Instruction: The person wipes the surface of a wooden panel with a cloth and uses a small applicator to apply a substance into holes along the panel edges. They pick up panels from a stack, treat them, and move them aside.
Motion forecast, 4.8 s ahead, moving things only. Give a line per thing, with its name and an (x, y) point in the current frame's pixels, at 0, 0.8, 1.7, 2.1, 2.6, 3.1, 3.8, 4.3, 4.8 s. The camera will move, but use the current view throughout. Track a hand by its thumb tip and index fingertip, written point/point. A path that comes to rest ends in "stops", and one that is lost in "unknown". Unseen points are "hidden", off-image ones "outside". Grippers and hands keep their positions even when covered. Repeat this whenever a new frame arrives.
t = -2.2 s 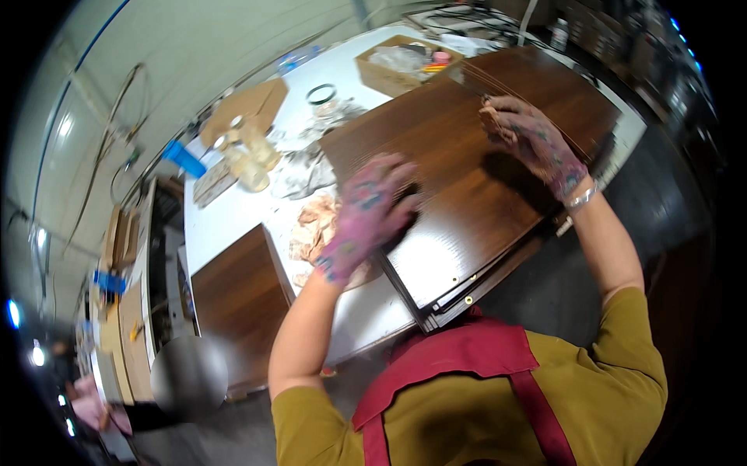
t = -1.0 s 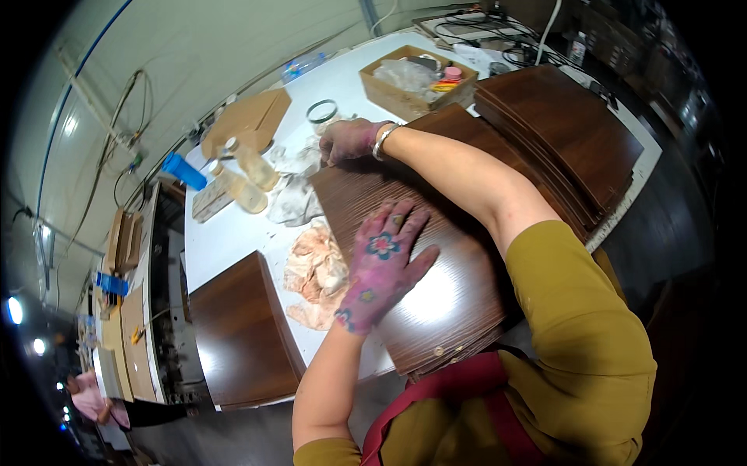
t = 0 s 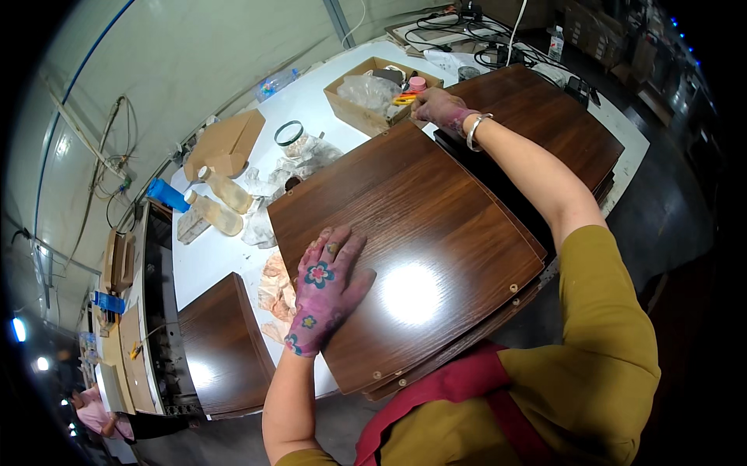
dark brown wooden panel: (397, 242) (406, 251) (415, 253) (407, 259) (388, 281) (379, 252) (372, 263) (376, 254) (401, 243)
small brown-stained cloth wad: (417, 114) (514, 219) (548, 268) (388, 359) (416, 320) (296, 336) (263, 215) (319, 184) (444, 280)
left hand: (367, 274)/(357, 238) (363, 270)/(357, 235) (363, 259)/(357, 229) (364, 257)/(359, 227) (429, 333)/(427, 293) (453, 342)/(434, 297) (453, 341)/(439, 293) (432, 325)/(419, 275) (311, 177)/(307, 183)
right hand: (411, 117)/(415, 115) (517, 229)/(522, 225) (535, 285)/(538, 278) (391, 369)/(388, 362) (425, 337)/(416, 324) (328, 354)/(328, 350) (279, 220)/(276, 222) (331, 197)/(320, 195) (453, 283)/(449, 274)

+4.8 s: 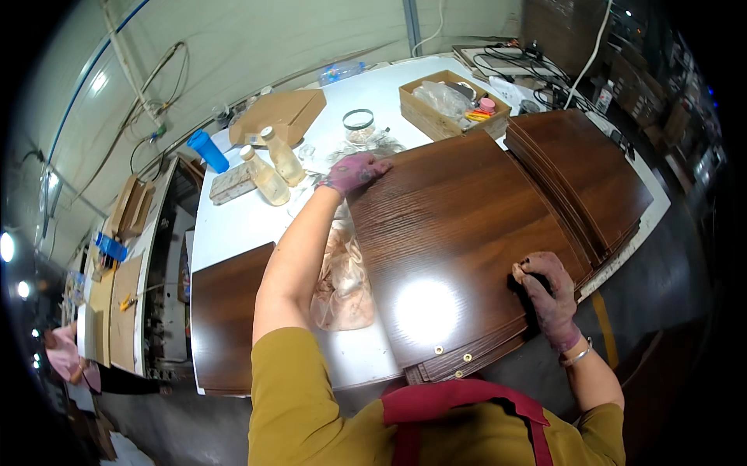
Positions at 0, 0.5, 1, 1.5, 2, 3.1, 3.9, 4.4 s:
dark brown wooden panel: (455, 245) (431, 144) (556, 300) (476, 254) (463, 254) (444, 250) (467, 249) (473, 245)
small brown-stained cloth wad: (518, 274) (629, 240) (656, 205) (580, 234) (591, 239) (361, 161) (462, 136) (487, 131)
left hand: (384, 163)/(374, 169) outside (474, 402)/(510, 364) (544, 322)/(549, 283) (542, 221)/(540, 188) (466, 289)/(469, 242) (445, 276)/(442, 234) (437, 272)/(435, 233)
right hand: (524, 278)/(525, 269) (632, 246)/(632, 229) (665, 206)/(662, 189) (592, 237)/(588, 225) (592, 248)/(593, 233) (361, 179)/(362, 173) (461, 144)/(460, 142) (485, 133)/(489, 132)

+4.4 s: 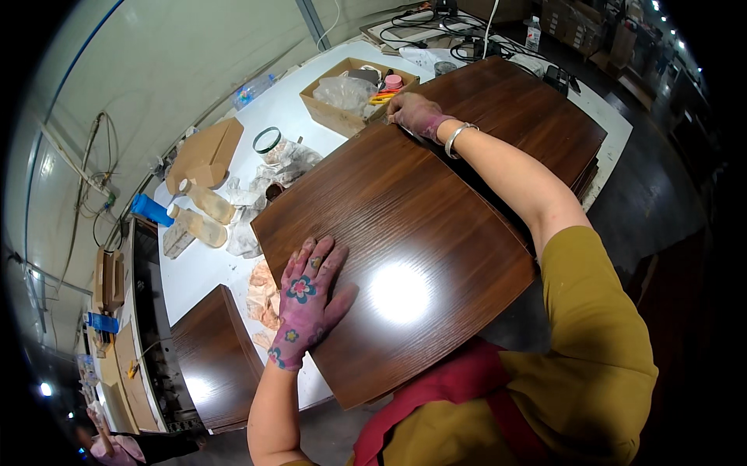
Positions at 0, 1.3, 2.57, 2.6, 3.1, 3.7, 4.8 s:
dark brown wooden panel: (385, 250) (393, 248) (376, 263) (378, 267) (369, 252) (367, 266) (360, 263)
small brown-stained cloth wad: (392, 114) (551, 252) (382, 326) (367, 335) (303, 391) (247, 232) (523, 248)
left hand: (351, 288)/(340, 249) (341, 271)/(333, 238) (428, 344)/(426, 303) (437, 350)/(436, 309) (451, 350)/(441, 317) (448, 344)/(439, 312) (319, 392)/(292, 359)
right hand: (390, 117)/(396, 115) (550, 271)/(552, 261) (399, 341)/(389, 324) (383, 352)/(370, 339) (332, 395)/(331, 389) (261, 233)/(257, 239) (528, 257)/(520, 240)

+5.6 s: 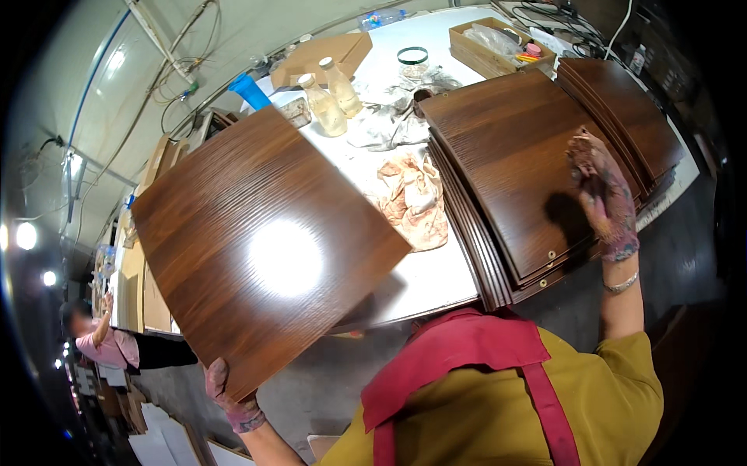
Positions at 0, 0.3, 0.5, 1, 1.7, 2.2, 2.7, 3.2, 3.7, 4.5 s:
dark brown wooden panel: (266, 239) (288, 262) (309, 261) (309, 252) (295, 253) stops
small brown-stained cloth wad: (580, 151) (524, 168) (494, 176) (526, 184) (528, 179) (522, 194) (484, 87) (457, 71) (445, 83) (431, 81)
left hand: (214, 361)/(217, 341) (229, 338)/(231, 318) (237, 327)/(245, 312) (327, 280)/(323, 252) (406, 208)/(407, 188) (499, 202)/(514, 179) (398, 85)/(392, 88) (435, 102)/(436, 99) (409, 85)/(409, 91) (405, 83)/(407, 90)
right hand: (594, 157)/(582, 135) (536, 167)/(523, 149) (507, 182)/(497, 164) (534, 193)/(523, 172) (535, 195)/(521, 177) (526, 193)/(512, 195) (487, 84)/(486, 85) (452, 72)/(454, 73) (438, 87)/(444, 85) (424, 87)/(435, 84)

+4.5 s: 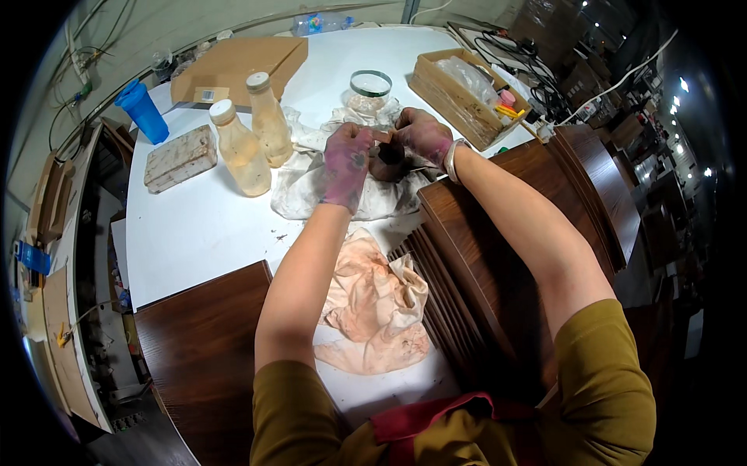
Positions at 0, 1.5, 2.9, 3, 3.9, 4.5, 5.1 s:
small brown-stained cloth wad: (398, 128) (410, 131) (412, 139) (409, 138) (412, 129) (396, 123) (406, 120)
small flat brown applicator: (382, 136) (381, 136) (393, 139) (391, 137) (402, 127) (388, 139) (384, 139)
left hand: (367, 129)/(367, 139) (372, 132)/(367, 134) (350, 147)/(358, 149) (351, 150)/(360, 151) (358, 153)/(366, 155) (382, 149)/(380, 148) (377, 137)/(373, 140)
right hand: (388, 137)/(400, 131) (414, 116)/(405, 120) (415, 127)/(409, 129) (414, 126)/(408, 128) (415, 120)/(403, 121) (389, 126)/(390, 125) (405, 119)/(402, 116)

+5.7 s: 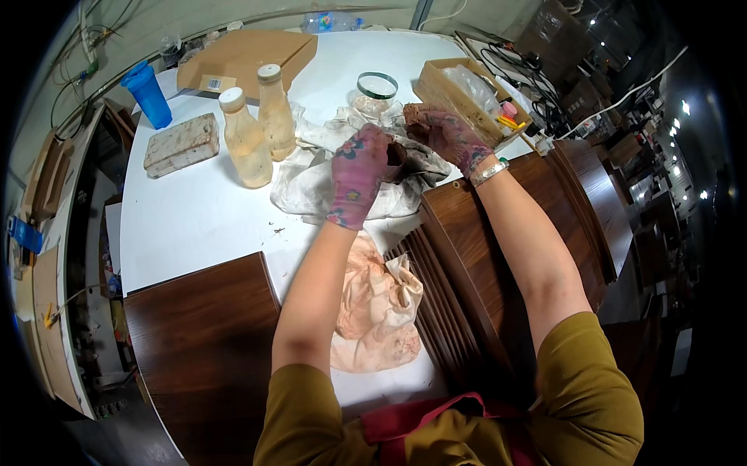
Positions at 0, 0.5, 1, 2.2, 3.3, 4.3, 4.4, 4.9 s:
dark brown wooden panel: (511, 256) (511, 256) (511, 256) (511, 256) (535, 283) (516, 288) stops
small brown-stained cloth wad: (412, 116) (399, 121) (414, 112) (416, 103) (595, 214) (440, 171) (410, 174) (443, 164)
small flat brown applicator: (391, 142) (392, 123) (395, 146) hidden hidden hidden hidden hidden
left hand: (383, 136)/(378, 138) (389, 126)/(384, 129) (386, 141)/(382, 143) (392, 155)/(388, 156) (425, 178)/(397, 153) (516, 299)/(513, 265) stops
right hand: (417, 113)/(410, 109) (395, 125)/(393, 122) (421, 108)/(409, 103) (427, 107)/(413, 95) (605, 222)/(597, 208) (449, 185)/(439, 174) (418, 190)/(410, 179) (449, 177)/(440, 168)

